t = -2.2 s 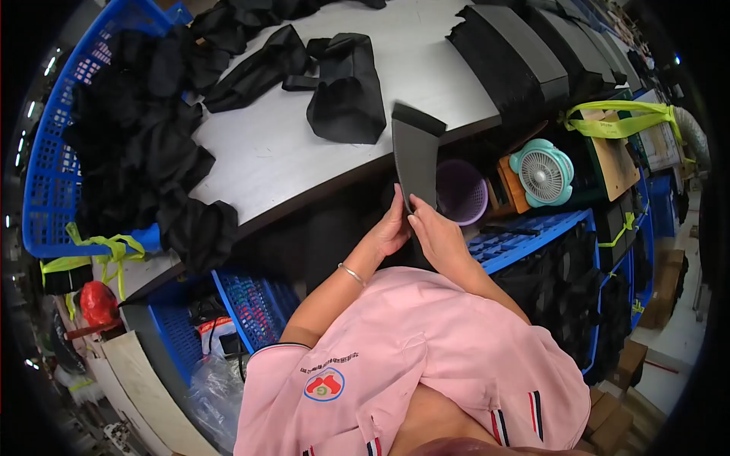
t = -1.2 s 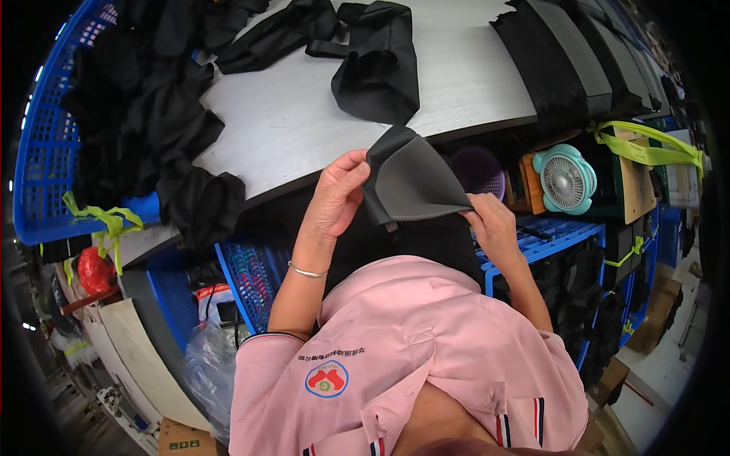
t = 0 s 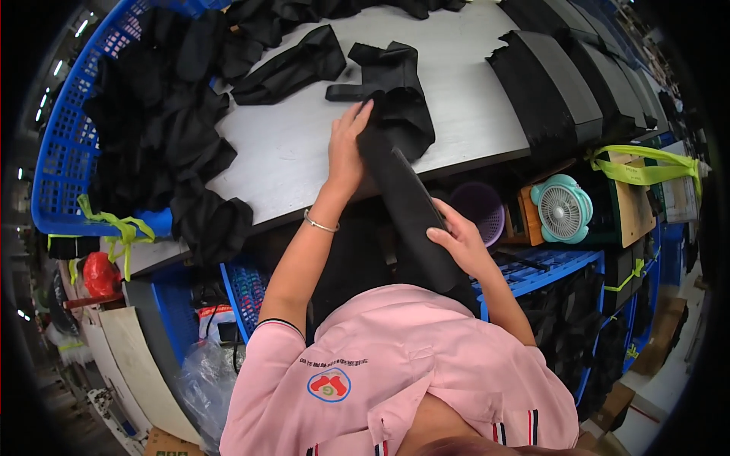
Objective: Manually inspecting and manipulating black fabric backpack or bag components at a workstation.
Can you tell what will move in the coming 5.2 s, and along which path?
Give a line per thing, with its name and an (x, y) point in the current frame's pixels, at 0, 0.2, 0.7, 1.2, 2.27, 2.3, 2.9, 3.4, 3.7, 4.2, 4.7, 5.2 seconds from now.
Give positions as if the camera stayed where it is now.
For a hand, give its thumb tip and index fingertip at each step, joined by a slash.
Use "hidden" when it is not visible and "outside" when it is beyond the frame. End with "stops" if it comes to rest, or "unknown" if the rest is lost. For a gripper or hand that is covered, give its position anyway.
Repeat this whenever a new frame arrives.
gray stiff panel with black edging: (411, 203) (428, 205) (423, 204) (418, 203) (426, 197) (426, 197) (420, 202) (413, 202) (409, 205) hidden hidden hidden
black fabric sleeve with strap loop: (395, 93) (392, 98) (432, 114) (411, 128) (416, 128) (416, 128) (410, 139) (409, 140) (406, 140) (420, 124) (400, 111) (382, 114)
left hand: (362, 135)/(370, 103) (364, 151)/(383, 105) (435, 207)/(478, 180) (389, 190)/(409, 166) (397, 191)/(389, 147) (396, 190)/(395, 147) (395, 208)/(400, 162) (385, 210)/(394, 163) (382, 212)/(389, 164) (370, 195)/(370, 171) (388, 194)/(394, 197) (391, 186)/(402, 191)
right hand: (431, 234)/(430, 204) (442, 221)/(449, 187) (443, 227)/(445, 194) (419, 226)/(431, 188) (442, 144)/(423, 127) (443, 145)/(423, 126) (434, 147)/(414, 140) (430, 146)/(410, 138) (428, 144)/(408, 140) (409, 155)/(415, 138) (392, 175)/(393, 163) (371, 158)/(378, 156)

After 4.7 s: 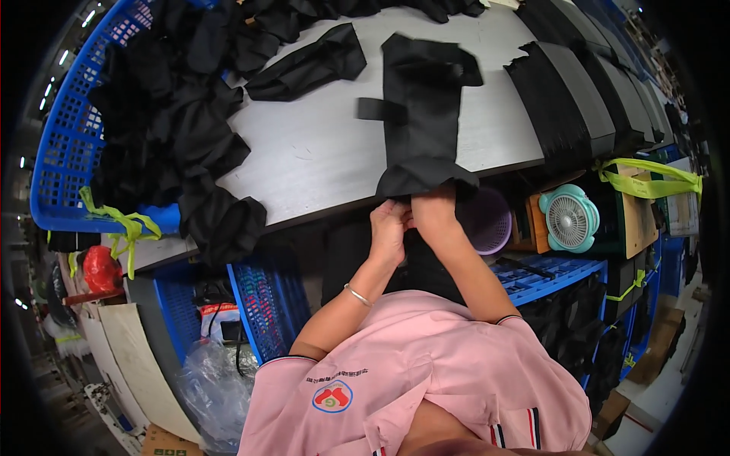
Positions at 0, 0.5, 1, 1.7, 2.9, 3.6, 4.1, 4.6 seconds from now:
gray stiff panel with black edging: hidden hidden hidden hidden hidden (406, 162) (378, 164) hidden
black fabric sleeve with strap loop: (423, 116) (405, 118) (414, 121) (413, 130) (395, 170) (411, 221) (405, 214) (425, 218)
left hand: (404, 198)/(411, 201) (408, 191)/(418, 196) (370, 178)/(366, 170) (356, 165)/(374, 139) (376, 189)/(374, 184) (379, 210)/(386, 201) (373, 217)/(374, 202) (387, 236)/(389, 223)
right hand: (410, 180)/(412, 168) (388, 161)/(394, 159) (391, 174)/(393, 166) (397, 195)/(397, 187) (458, 239)/(458, 228) (454, 223)/(460, 207) (487, 246)/(490, 250) (475, 202)/(491, 185)

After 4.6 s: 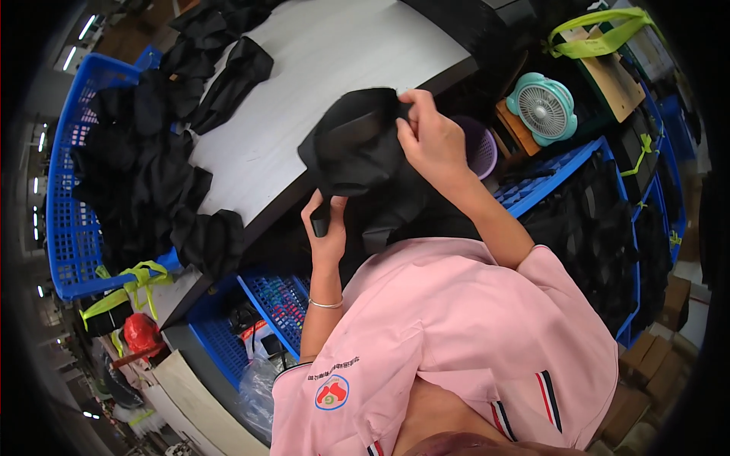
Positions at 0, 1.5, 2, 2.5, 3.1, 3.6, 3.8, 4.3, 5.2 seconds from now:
black fabric sleeve with strap loop: (363, 157) (564, 293) hidden hidden hidden hidden hidden hidden hidden
black fabric sleeve with strap loop: (209, 241) (209, 241) (209, 241) (211, 233) (342, 167) (409, 204) (414, 220) (396, 149) (354, 185)
left hand: (339, 190)/(338, 178) (365, 208)/(364, 202) (295, 219)/(294, 212) (220, 241)/(216, 238) (404, 227)/(399, 220) (346, 191)/(347, 189) (359, 197)/(351, 187) (402, 206)/(392, 199) (323, 131)/(333, 136)
right hand: (400, 121)/(407, 98) (564, 287)/(589, 299) (566, 280)/(582, 273) (419, 180)/(416, 169) (322, 166)/(308, 147) (362, 176)/(354, 142) (375, 197)/(355, 172) (368, 142)/(356, 123) (351, 150)/(352, 143)

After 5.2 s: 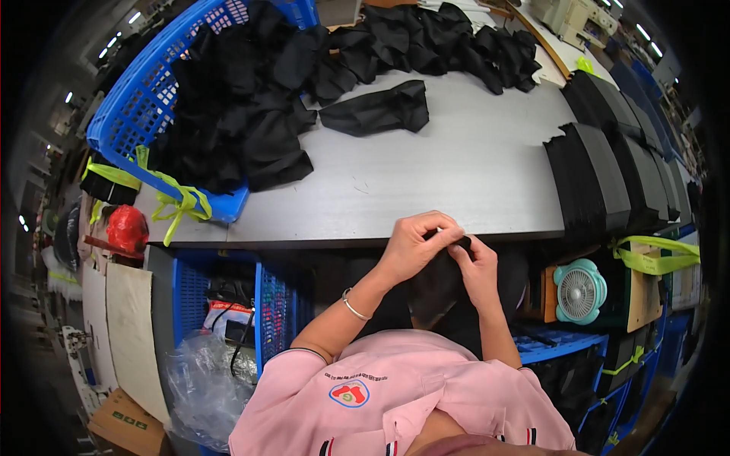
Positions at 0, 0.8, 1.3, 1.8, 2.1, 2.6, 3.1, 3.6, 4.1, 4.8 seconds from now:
black fabric sleeve with strap loop: (437, 279) (412, 275) (386, 272) (375, 285) (363, 271) (384, 273) (385, 267) (380, 282) (399, 256) (437, 190)
left hand: (450, 226)/(451, 234) (430, 207)/(438, 195) (406, 201)/(401, 195) (398, 245)/(408, 238) (389, 245)/(395, 215) (403, 251)/(406, 223) (391, 265)/(399, 243) (393, 272)/(402, 253) (371, 259)/(381, 250) (409, 230)/(397, 201)
right hand: (448, 249)/(450, 242) (385, 285)/(384, 292) (413, 244)/(419, 235) (479, 216)/(468, 219) (455, 226)/(450, 217) (426, 262)/(431, 265) (446, 251)/(453, 231) (436, 249)/(443, 227) (476, 234)/(470, 239) (457, 247)/(448, 243)

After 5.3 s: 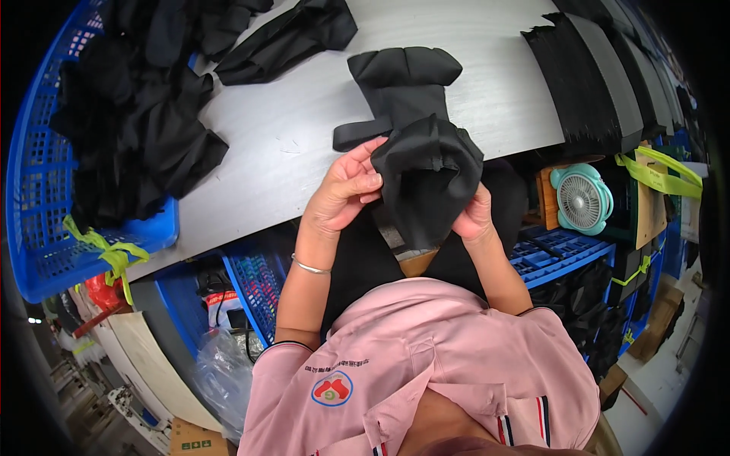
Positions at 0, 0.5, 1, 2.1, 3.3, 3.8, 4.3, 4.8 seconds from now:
black fabric sleeve with strap loop: (417, 142) (419, 134) (427, 128) (399, 103) (394, 107) (394, 107) (389, 95) (405, 115)
gray stiff panel with black edging: (614, 78) (614, 78) (614, 78) (614, 78) (475, 182) (454, 228) (428, 209) (429, 186)
left hand: (378, 180)/(393, 141) (358, 153)/(379, 134) (377, 178)/(401, 137) (352, 137)/(336, 106) (455, 210)/(477, 215) (471, 232)/(483, 211) (374, 161)/(377, 134) (424, 205)/(437, 203)
right hand: (474, 171)/(441, 153) (482, 168)/(446, 149) (463, 175)/(443, 143) (446, 132)/(458, 115) (460, 250)/(468, 246) (482, 263)/(491, 243) (451, 237)/(446, 218) (441, 219)/(440, 195)

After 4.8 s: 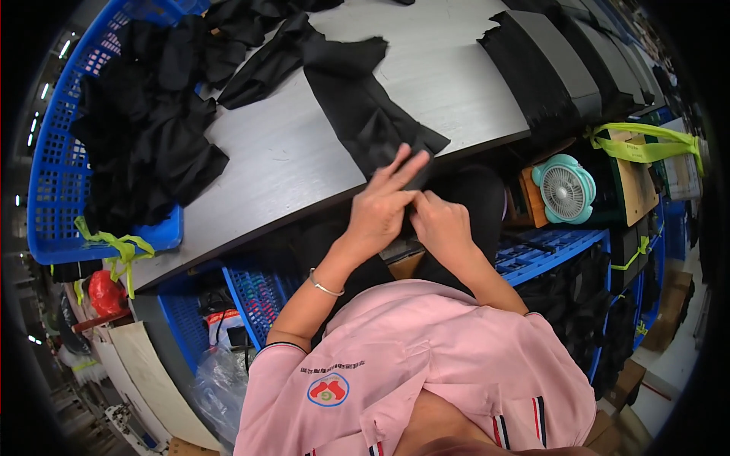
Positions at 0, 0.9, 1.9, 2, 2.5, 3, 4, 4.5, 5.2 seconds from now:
black fabric sleeve with strap loop: (365, 112) (402, 128) (419, 145) (419, 147) (417, 148) (414, 146) (393, 114) (372, 130) (370, 163)
gray stiff panel with black edging: (401, 180) (418, 225) (428, 229) (428, 230) (431, 225) hidden hidden hidden hidden
left hand: (396, 193)/(407, 190) (381, 194)/(360, 148) (394, 210)/(401, 153) (395, 207)/(401, 151) (407, 207)/(402, 150) (414, 217)/(392, 155) (394, 194)/(403, 186) (391, 204)/(400, 209) (372, 172)/(378, 151)
right hand: (416, 209)/(411, 186) (419, 168)/(417, 156) (447, 159)/(427, 145) (447, 161)/(427, 146) (445, 160)/(425, 147) (442, 160)/(420, 147) (383, 192)/(379, 176) (360, 180)/(367, 174) (365, 228)/(366, 221)

